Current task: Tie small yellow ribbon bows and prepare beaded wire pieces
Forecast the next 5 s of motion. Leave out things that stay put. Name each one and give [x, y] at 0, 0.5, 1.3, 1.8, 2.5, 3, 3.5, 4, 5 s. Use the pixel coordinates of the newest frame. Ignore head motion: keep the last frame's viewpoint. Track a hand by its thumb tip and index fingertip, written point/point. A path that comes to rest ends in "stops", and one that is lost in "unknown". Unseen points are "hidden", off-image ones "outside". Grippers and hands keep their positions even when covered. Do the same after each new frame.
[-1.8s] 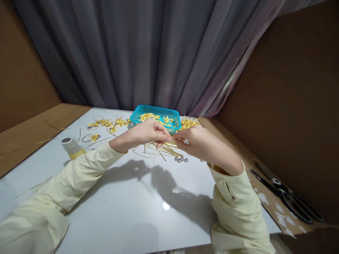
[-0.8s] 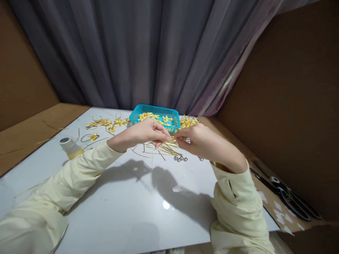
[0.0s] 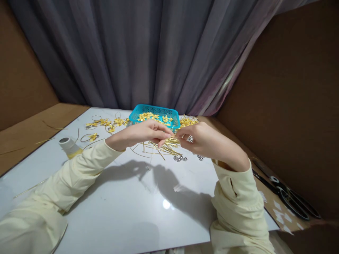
small yellow ribbon bow with thread: [174, 136] [169, 134] hidden hidden hidden hidden hidden hidden [172, 151]
left hand: [174, 136]/[175, 140] [173, 132]/[171, 129] [168, 128]/[170, 118] [167, 122]/[169, 114] [163, 120]/[168, 111] [163, 117]/[167, 110] [163, 116]/[168, 108] [172, 141]/[175, 138] [169, 153]/[162, 161]
right hand: [182, 140]/[177, 143] [171, 136]/[171, 141] [173, 143]/[168, 149] [166, 140]/[164, 149] [169, 148]/[169, 156] [166, 140]/[161, 134] [162, 144]/[164, 150] [170, 148]/[169, 156] [184, 154]/[175, 159]

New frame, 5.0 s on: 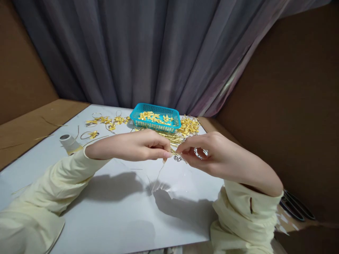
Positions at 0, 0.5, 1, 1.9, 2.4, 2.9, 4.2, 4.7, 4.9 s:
small yellow ribbon bow with thread: [174, 153] [174, 153] [171, 151] [178, 136] [180, 136] [178, 132] [175, 123] [174, 123] [173, 125]
left hand: [170, 155]/[163, 163] [170, 154]/[162, 162] [171, 154]/[160, 161] [179, 129]/[173, 141] [177, 138]/[176, 148] [180, 134]/[175, 145] [177, 120]/[172, 131] [175, 121]/[169, 132] [175, 124]/[173, 131]
right hand: [186, 157]/[177, 161] [182, 155]/[177, 156] [176, 153]/[172, 160] [193, 145]/[197, 151] [188, 140]/[190, 147] [176, 137]/[173, 140] [181, 128]/[183, 135] [177, 126]/[174, 131] [173, 129]/[169, 138]

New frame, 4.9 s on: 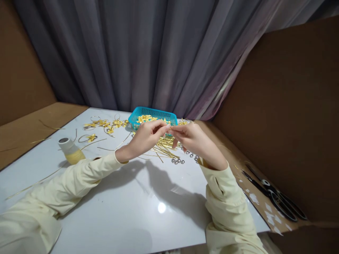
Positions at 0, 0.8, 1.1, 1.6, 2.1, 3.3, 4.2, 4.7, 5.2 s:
small yellow ribbon bow with thread: [169, 128] [170, 124] [169, 125] [170, 127] hidden hidden [169, 137] [169, 138] [171, 134]
left hand: [171, 127]/[169, 134] [172, 122]/[165, 132] [170, 119]/[165, 136] [169, 130]/[171, 128] [169, 131]/[169, 135] [167, 131]/[167, 141] [165, 136]/[165, 140] [169, 136]/[167, 141] [170, 133]/[167, 137]
right hand: [170, 132]/[165, 140] [174, 129]/[168, 134] [176, 129]/[169, 135] [175, 131]/[169, 137] [175, 131]/[170, 138] [173, 135]/[167, 142] [171, 140]/[175, 149] [171, 142]/[172, 150] [183, 138]/[177, 145]

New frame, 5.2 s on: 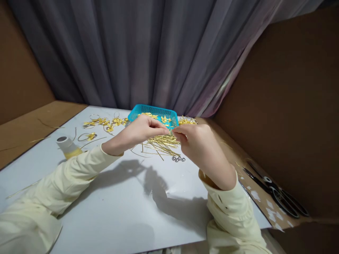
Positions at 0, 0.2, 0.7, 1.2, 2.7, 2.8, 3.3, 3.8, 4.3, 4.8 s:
left hand: [171, 132]/[168, 135] [171, 131]/[168, 135] [169, 131]/[160, 138] [167, 134]/[163, 140] [165, 139]/[155, 141] [165, 139]/[155, 142] [167, 138]/[161, 143] [166, 138]/[154, 139] [168, 138]/[160, 143] [167, 138]/[160, 143]
right hand: [184, 137]/[178, 144] [186, 138]/[179, 144] [182, 138]/[173, 139] [175, 133]/[173, 139] [172, 138]/[171, 144] [171, 139]/[170, 144] [173, 137]/[171, 142] [173, 138]/[171, 143] [177, 136]/[174, 139] [172, 138]/[171, 143]

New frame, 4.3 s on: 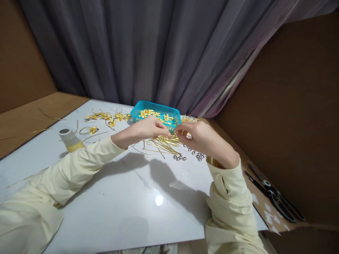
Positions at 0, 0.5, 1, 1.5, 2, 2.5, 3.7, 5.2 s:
small yellow ribbon bow with thread: [172, 135] [172, 135] [173, 134] [173, 134] [172, 134] [172, 133] [173, 137] [189, 167]
left hand: [172, 136]/[163, 140] [170, 135]/[164, 140] [172, 135]/[164, 140] [172, 135]/[160, 137] [171, 136]/[158, 137] [170, 135]/[156, 134] [171, 138]/[165, 145] [190, 161]/[188, 168]
right hand: [180, 133]/[177, 137] [175, 136]/[174, 140] [178, 135]/[175, 140] [177, 136]/[175, 143] [177, 135]/[174, 140] [176, 135]/[174, 139] [180, 139]/[178, 145] [267, 175]/[289, 194]

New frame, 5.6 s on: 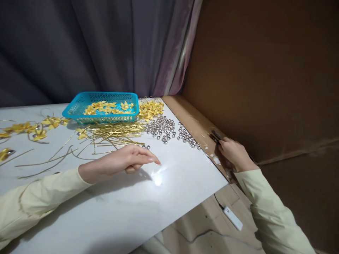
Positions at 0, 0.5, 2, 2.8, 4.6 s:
small yellow ribbon bow with thread: [160, 164] [165, 168] [161, 160] [168, 171] [166, 160]
small black thread snips: [218, 138] hidden [202, 167] [178, 191] [226, 151]
left hand: [156, 159]/[158, 166] [162, 162]/[162, 171] [159, 153]/[159, 162] [171, 164]/[168, 175] [169, 158]/[167, 163]

